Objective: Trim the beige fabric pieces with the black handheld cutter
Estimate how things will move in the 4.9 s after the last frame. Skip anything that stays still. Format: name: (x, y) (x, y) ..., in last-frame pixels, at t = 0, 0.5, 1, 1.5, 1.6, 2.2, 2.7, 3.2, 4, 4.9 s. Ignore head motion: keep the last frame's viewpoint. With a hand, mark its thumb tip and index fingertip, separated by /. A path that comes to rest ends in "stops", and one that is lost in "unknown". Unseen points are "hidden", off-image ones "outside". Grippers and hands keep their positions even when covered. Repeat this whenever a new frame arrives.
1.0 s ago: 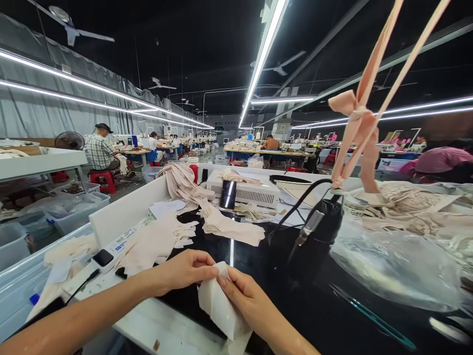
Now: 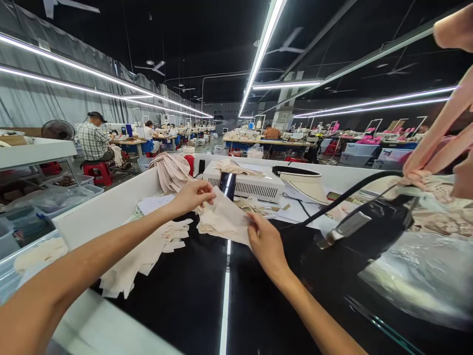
beige fabric piece: (225, 213) (224, 220) (225, 221) (221, 220) (220, 218) (226, 226) stops
beige fabric piece: hidden hidden hidden hidden hidden (141, 243) (158, 251) outside outside (200, 283)
left hand: (218, 199)/(211, 200) (205, 221)/(209, 223) (213, 209)/(216, 210) (180, 205)/(179, 209) (165, 207)/(162, 208) (153, 213)/(150, 218) (162, 232)/(157, 234) (216, 313)/(202, 325) outside (165, 276)/(168, 278)
right hand: (251, 228)/(237, 217) (247, 231)/(236, 228) (247, 235)/(233, 229) (247, 235)/(230, 228) (246, 234)/(229, 228) (233, 242)/(220, 245) (182, 257)/(170, 266) outside/(222, 347) unknown

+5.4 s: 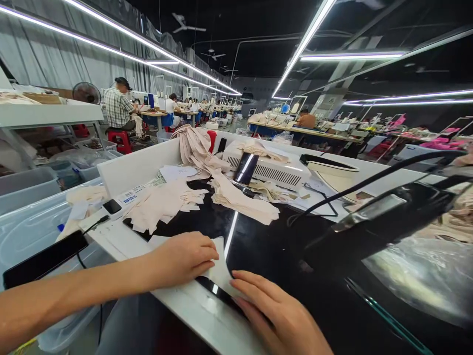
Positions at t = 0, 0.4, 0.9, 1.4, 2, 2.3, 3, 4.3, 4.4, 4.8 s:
beige fabric piece: (214, 268) (211, 274) (219, 285) (218, 286) (215, 284) (215, 283) (211, 284) stops
black handheld cutter: (373, 225) (353, 217) (336, 210) (321, 208) (314, 209) (316, 208) (312, 212) (313, 212) (313, 212) (317, 212)
left hand: (216, 262)/(217, 264) (225, 278)/(226, 275) (234, 290)/(240, 296) (241, 291)/(244, 295) (239, 284)/(234, 292) (238, 285)/(237, 290) stops

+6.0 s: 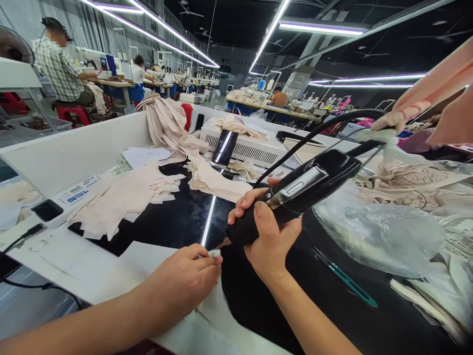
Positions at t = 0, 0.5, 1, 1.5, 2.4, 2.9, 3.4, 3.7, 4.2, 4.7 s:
beige fabric piece: (188, 279) (185, 279) (169, 243) (162, 244) (162, 243) (164, 241) stops
black handheld cutter: (292, 196) (288, 196) (331, 214) (326, 212) (316, 212) (320, 217) (327, 217) (326, 216) (326, 208) (289, 198)
left hand: (214, 272)/(218, 281) (214, 272)/(217, 277) (195, 247)/(203, 242) (217, 282)/(219, 265) (219, 282)/(220, 264) (209, 266)/(217, 264) (202, 253)/(208, 258) stops
right hand: (251, 197)/(268, 185) (246, 197)/(264, 186) (278, 214)/(288, 200) (272, 213)/(288, 195) (270, 212)/(284, 199) (271, 217)/(285, 202) (274, 220)/(288, 202) (275, 220)/(292, 201) (273, 209)/(291, 194) (247, 202)/(263, 188)

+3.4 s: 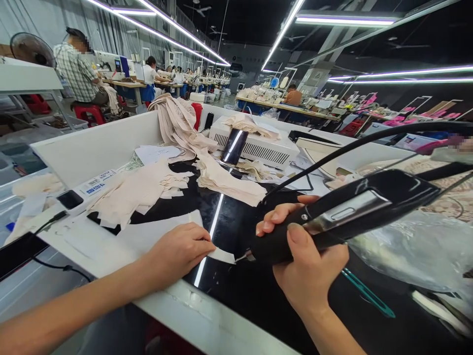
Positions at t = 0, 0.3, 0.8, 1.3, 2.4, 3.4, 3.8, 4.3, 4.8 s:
beige fabric piece: (170, 233) (172, 232) (172, 232) (171, 232) (171, 233) (185, 232) (197, 259) (193, 267) (192, 267)
black handheld cutter: (340, 216) (338, 214) (338, 206) (300, 196) (311, 202) (320, 205) (321, 193) (298, 197) (295, 195)
left hand: (209, 248)/(214, 254) (209, 247)/(213, 253) (206, 247)/(212, 255) (208, 249)/(214, 254) (205, 247)/(214, 253) (201, 240)/(207, 243) (199, 255)/(203, 263) (213, 254)/(228, 236) (210, 257)/(225, 234)
right hand: (284, 217)/(299, 201) (285, 217)/(303, 199) (282, 206)/(302, 192) (256, 198)/(273, 186) (261, 206)/(278, 191) (275, 204)/(292, 194) (282, 191)/(296, 187) (267, 193)/(276, 189) (263, 193)/(273, 188)

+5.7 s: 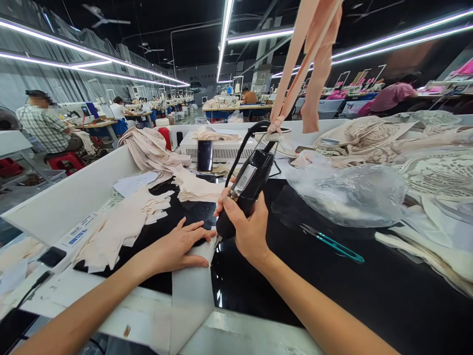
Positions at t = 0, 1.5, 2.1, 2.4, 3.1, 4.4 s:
beige fabric piece: (192, 286) (192, 287) (191, 286) (190, 285) (199, 265) (202, 271)
black handheld cutter: (246, 190) (243, 192) (241, 196) (248, 192) (268, 193) (251, 176)
left hand: (207, 267)/(216, 241) (206, 267)/(212, 249) (206, 267)/(214, 247) (205, 260)/(208, 243) (182, 271)/(205, 277) (208, 249)/(214, 250)
right hand: (221, 196)/(232, 189) (217, 198)/(228, 194) (214, 206)/(223, 197) (220, 201)/(229, 189) (235, 202)/(246, 188) (223, 185)/(237, 174)

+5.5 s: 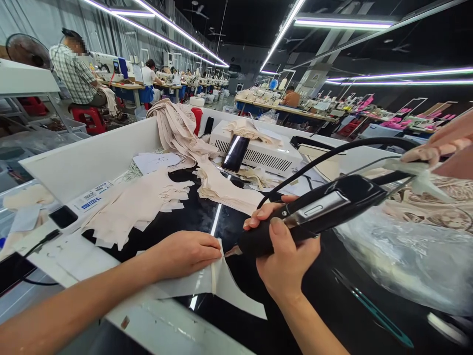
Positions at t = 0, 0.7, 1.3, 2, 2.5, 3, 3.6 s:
beige fabric piece: (207, 276) (207, 279) (204, 277) (205, 273) (187, 262) stops
black handheld cutter: (312, 214) (328, 227) (305, 226) (334, 241) (409, 295) (378, 268) (353, 253)
left hand: (218, 260)/(223, 261) (222, 271)/(220, 271) (213, 273)/(221, 275) (211, 275)/(216, 276) (228, 295)/(231, 298) (223, 299)/(232, 305) (223, 298)/(230, 301)
right hand: (267, 212)/(284, 203) (278, 221)/(297, 210) (260, 220)/(274, 218) (281, 234)/(299, 226) (319, 276)/(343, 259) (296, 255)/(320, 241) (283, 244)/(303, 228)

